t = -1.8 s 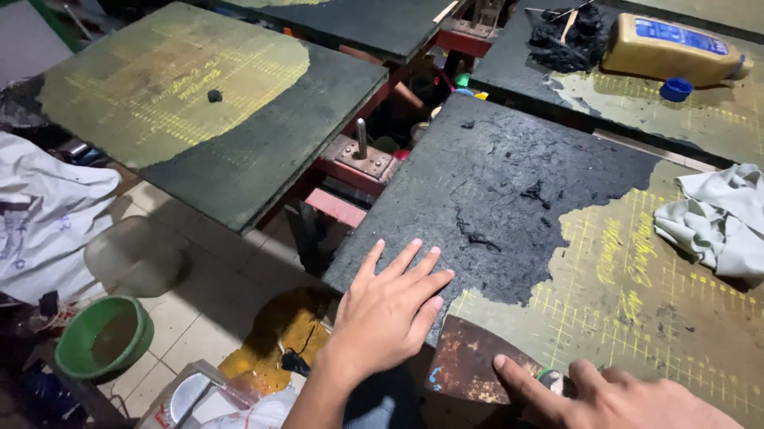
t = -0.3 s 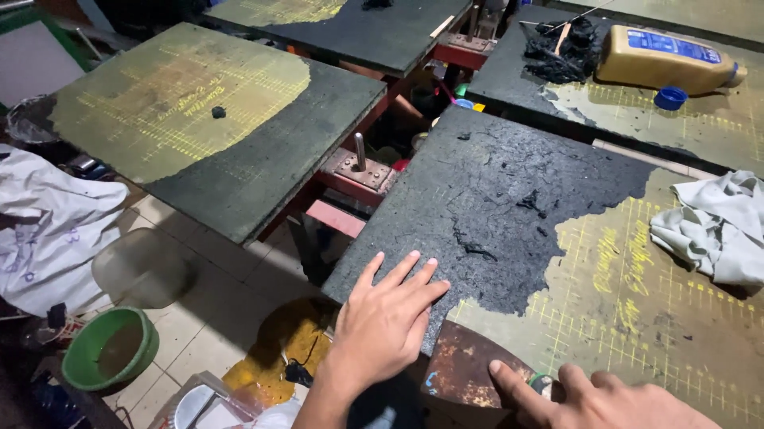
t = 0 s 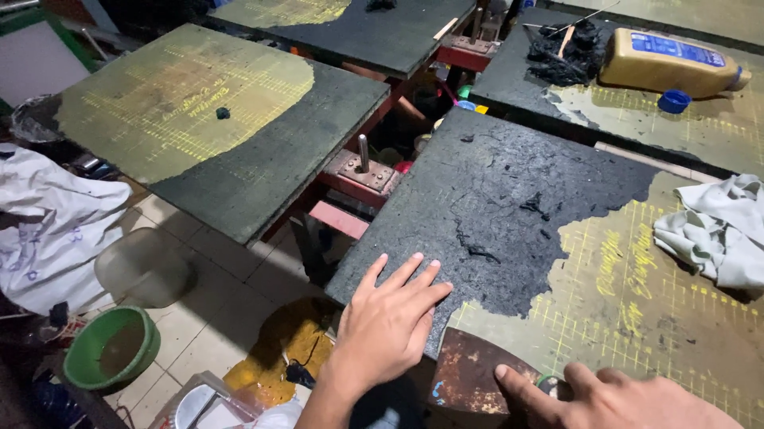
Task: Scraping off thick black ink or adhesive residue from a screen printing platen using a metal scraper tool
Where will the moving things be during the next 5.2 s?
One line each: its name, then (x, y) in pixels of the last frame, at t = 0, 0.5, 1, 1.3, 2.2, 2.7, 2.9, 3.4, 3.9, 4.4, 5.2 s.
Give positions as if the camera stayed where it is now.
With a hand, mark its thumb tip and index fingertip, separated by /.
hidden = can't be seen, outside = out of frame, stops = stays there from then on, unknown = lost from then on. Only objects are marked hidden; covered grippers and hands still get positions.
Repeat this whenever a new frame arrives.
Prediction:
rusty metal scraper with speckled green handle: (546, 390) (540, 376) (567, 359) (557, 394) (535, 382) (530, 389) (553, 387) (532, 389) (535, 395) (527, 396) (547, 382)
left hand: (430, 311)/(448, 290) (431, 309)/(448, 286) (438, 311)/(446, 278) (427, 306)/(445, 278) (432, 331)/(442, 320) (432, 341)/(439, 334) (425, 333)/(438, 316) (418, 337)/(432, 332) (420, 339)/(432, 331) (421, 338)/(431, 332) (430, 322)/(442, 288)
right hand: outside/(499, 380) outside/(498, 357) (586, 380)/(567, 363) (568, 396)/(534, 366) outside/(494, 351) (536, 426)/(500, 353) outside/(528, 352) outside/(510, 358) outside/(517, 375) outside/(496, 368) (566, 404)/(521, 351)

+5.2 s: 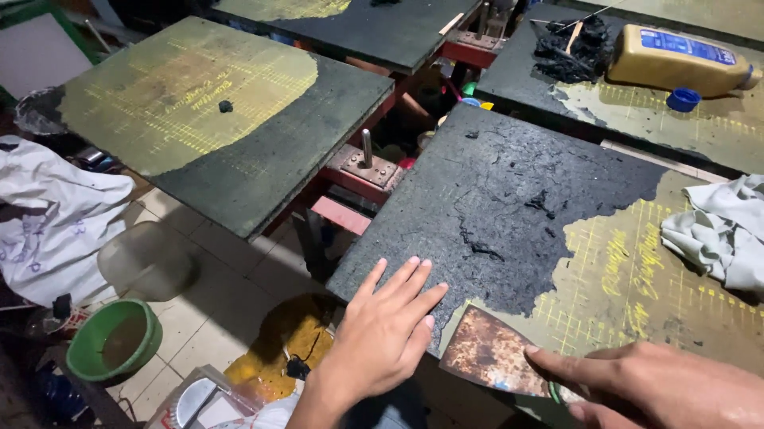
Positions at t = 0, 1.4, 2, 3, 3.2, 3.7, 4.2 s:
rusty metal scraper with speckled green handle: (549, 384) (568, 343) (543, 381) (537, 366) (533, 357) (541, 383) (551, 391)
left hand: (432, 321)/(445, 287) (421, 310)/(440, 287) (430, 324)/(446, 305) (420, 324)/(446, 307) (413, 325)/(441, 294) (434, 312)/(442, 286) (449, 325)/(441, 272)
right hand: (569, 407)/(524, 352) (595, 411)/(574, 326) (549, 400)/(513, 359) (538, 412)/(517, 344) (540, 419)/(515, 331) outside/(513, 353) outside/(527, 371)

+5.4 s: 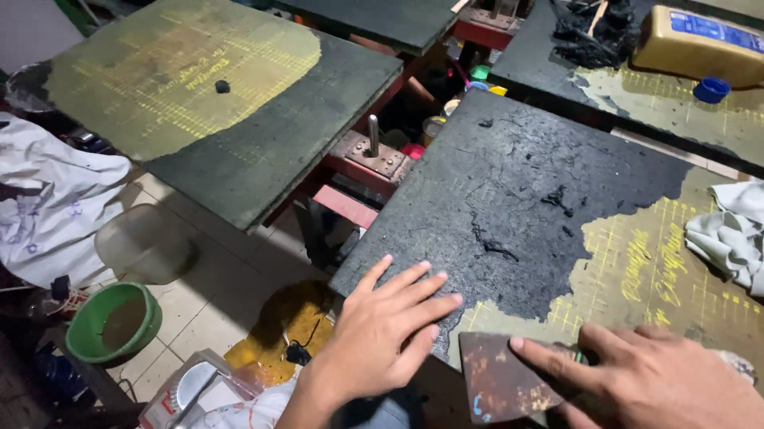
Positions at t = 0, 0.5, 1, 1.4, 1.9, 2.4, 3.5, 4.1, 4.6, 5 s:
rusty metal scraper with speckled green handle: (568, 372) (570, 368) (561, 370) (550, 370) (564, 374) (563, 377) (557, 370) (547, 364) (564, 361) (552, 361)
left hand: (437, 327)/(460, 304) (451, 364)/(451, 333) (448, 359)/(450, 312) (448, 351)/(450, 314) (446, 345)/(458, 320) (442, 352)/(458, 311) (454, 358)/(465, 316) (450, 352)/(456, 313) (449, 363)/(459, 311) (452, 354)/(454, 313)
right hand: (552, 419)/(513, 336) (541, 411)/(522, 329) (529, 412)/(518, 333) (513, 406)/(505, 330) (532, 416)/(520, 335) (535, 411)/(521, 336) (522, 410)/(528, 334) (509, 398)/(515, 327) (533, 401)/(531, 326) (512, 397)/(511, 322)

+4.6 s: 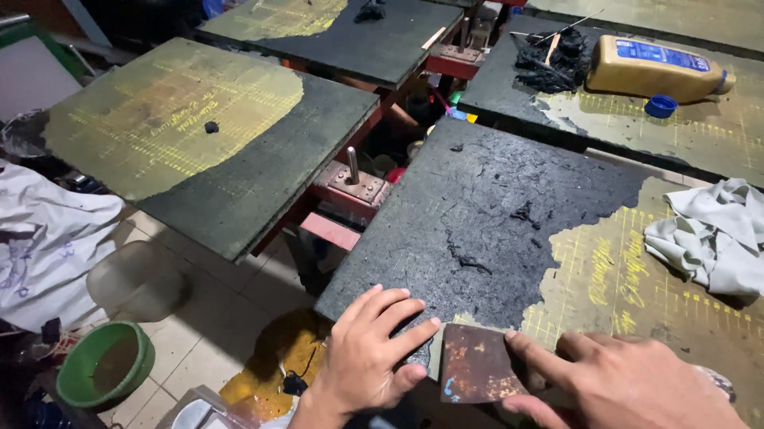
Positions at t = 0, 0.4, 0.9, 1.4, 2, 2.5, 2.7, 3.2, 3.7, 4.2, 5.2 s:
rusty metal scraper with speckled green handle: (541, 365) (530, 366) (522, 359) (537, 366) (523, 361) (537, 331) (541, 321) (481, 299) (484, 267) (508, 255) (495, 253)
left hand: (422, 371)/(435, 322) (424, 362)/(430, 325) (419, 369)/(424, 331) (424, 348)/(435, 316) (425, 338)/(427, 323) (410, 336)/(420, 305) (417, 339)/(430, 297) (429, 337)/(413, 341) (427, 308)/(423, 323) (422, 338)/(431, 315) (424, 343)/(412, 334)
right hand: (514, 407)/(508, 333) (494, 404)/(490, 332) (492, 400)/(489, 331) (509, 405)/(503, 333) (498, 402)/(491, 325) (516, 365)/(510, 298) (516, 321)/(531, 316) (444, 304)/(470, 294) (481, 266)/(464, 259) (478, 247)/(497, 269) (463, 247)/(490, 268)

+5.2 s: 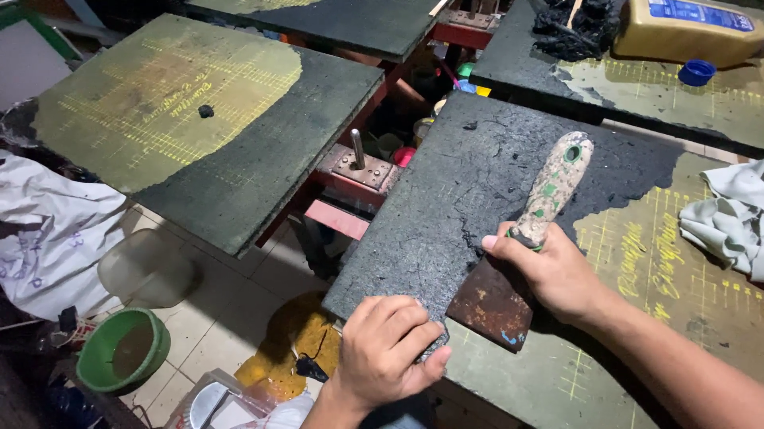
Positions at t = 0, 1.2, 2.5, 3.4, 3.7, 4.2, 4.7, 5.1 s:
rusty metal scraper with speckled green handle: (521, 247) (514, 254) (509, 254) (510, 263) (517, 250) (511, 261) (528, 248) (515, 261)
left hand: (446, 349)/(431, 336) (415, 337)/(445, 319) (416, 340)/(442, 318) (436, 322)/(442, 322) (429, 317)/(444, 309) (441, 316)/(441, 317) (418, 314)/(433, 309) (420, 322)/(440, 312)
right hand: (484, 240)/(515, 263) (474, 252)/(504, 277) (471, 253)/(495, 277) (472, 263)/(505, 285) (481, 249)/(505, 273) (473, 261)/(507, 286) (491, 251)/(505, 267) (477, 257)/(507, 286)

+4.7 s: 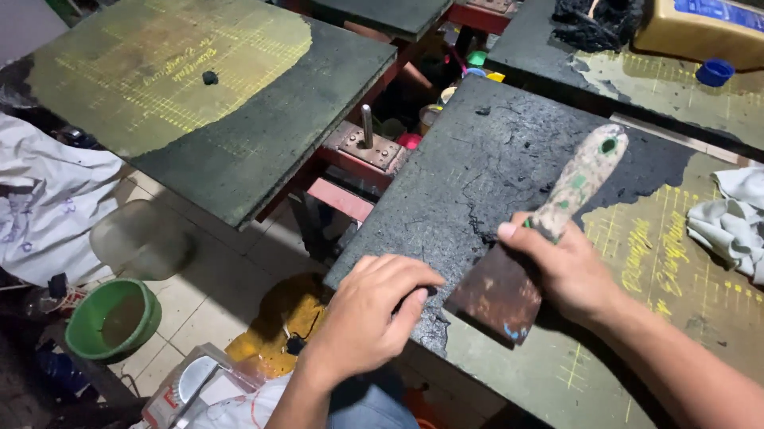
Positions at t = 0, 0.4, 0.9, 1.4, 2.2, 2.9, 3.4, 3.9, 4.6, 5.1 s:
rusty metal scraper with speckled green handle: (535, 236) (522, 248) (519, 251) (518, 242) (519, 244) (520, 254) (531, 245) (518, 259) stops
left hand: (421, 295)/(436, 291) (422, 303)/(443, 295) (421, 309)/(439, 308) (424, 306)/(443, 296) (422, 308)/(442, 293) (429, 308)/(445, 299) (430, 304)/(448, 291) (445, 305)/(443, 305) (435, 299)/(446, 292) (426, 303)/(451, 293)
right hand: (497, 237)/(509, 254) (483, 242)/(511, 273) (477, 248)/(511, 273) (480, 239)/(511, 268) (484, 239)/(513, 265) (479, 253)/(512, 278) (490, 243)/(514, 271) (477, 256)/(511, 281) (481, 255)/(506, 284) (480, 253)/(497, 282)

